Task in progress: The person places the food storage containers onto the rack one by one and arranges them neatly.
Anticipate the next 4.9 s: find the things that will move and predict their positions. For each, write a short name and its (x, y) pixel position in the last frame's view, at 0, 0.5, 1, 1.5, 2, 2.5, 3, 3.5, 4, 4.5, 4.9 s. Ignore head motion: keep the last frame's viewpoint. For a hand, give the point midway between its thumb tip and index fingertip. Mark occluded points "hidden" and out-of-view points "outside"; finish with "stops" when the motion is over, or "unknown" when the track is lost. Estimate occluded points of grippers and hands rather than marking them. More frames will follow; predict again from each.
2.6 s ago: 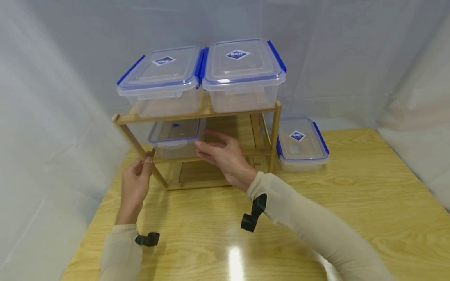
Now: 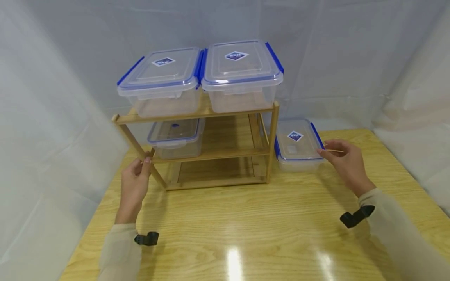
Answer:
clear plastic food container with blue-clipped lid: (300, 144) (300, 144) (300, 144) (299, 144) (298, 145) (300, 146) (306, 144) (317, 147) (321, 154) (323, 162) (325, 173)
left hand: (148, 156) (148, 155) (149, 159) (149, 157) (149, 160) (148, 156) (149, 163) (149, 162) (147, 166) (147, 165) (149, 157)
right hand: (312, 146) (318, 140) (312, 139) (306, 141) (306, 141) (310, 142) (319, 144) (332, 150) (340, 158) (344, 166) (348, 175)

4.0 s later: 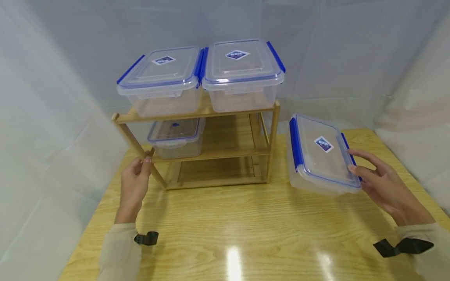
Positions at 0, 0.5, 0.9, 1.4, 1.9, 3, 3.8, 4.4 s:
clear plastic food container with blue-clipped lid: (323, 155) (324, 163) (326, 174) (322, 189) (296, 197) (242, 173) (241, 155) (240, 151)
left hand: (146, 165) (146, 165) (149, 157) (148, 155) (147, 155) (150, 160) (150, 157) (147, 154)
right hand: (341, 159) (345, 167) (349, 175) (347, 182) (323, 183) (266, 169) (263, 151) (258, 146)

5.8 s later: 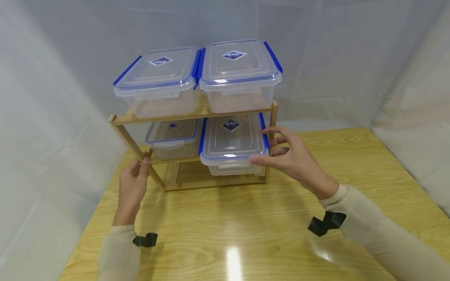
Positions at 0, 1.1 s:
right hand: (251, 145) (241, 152)

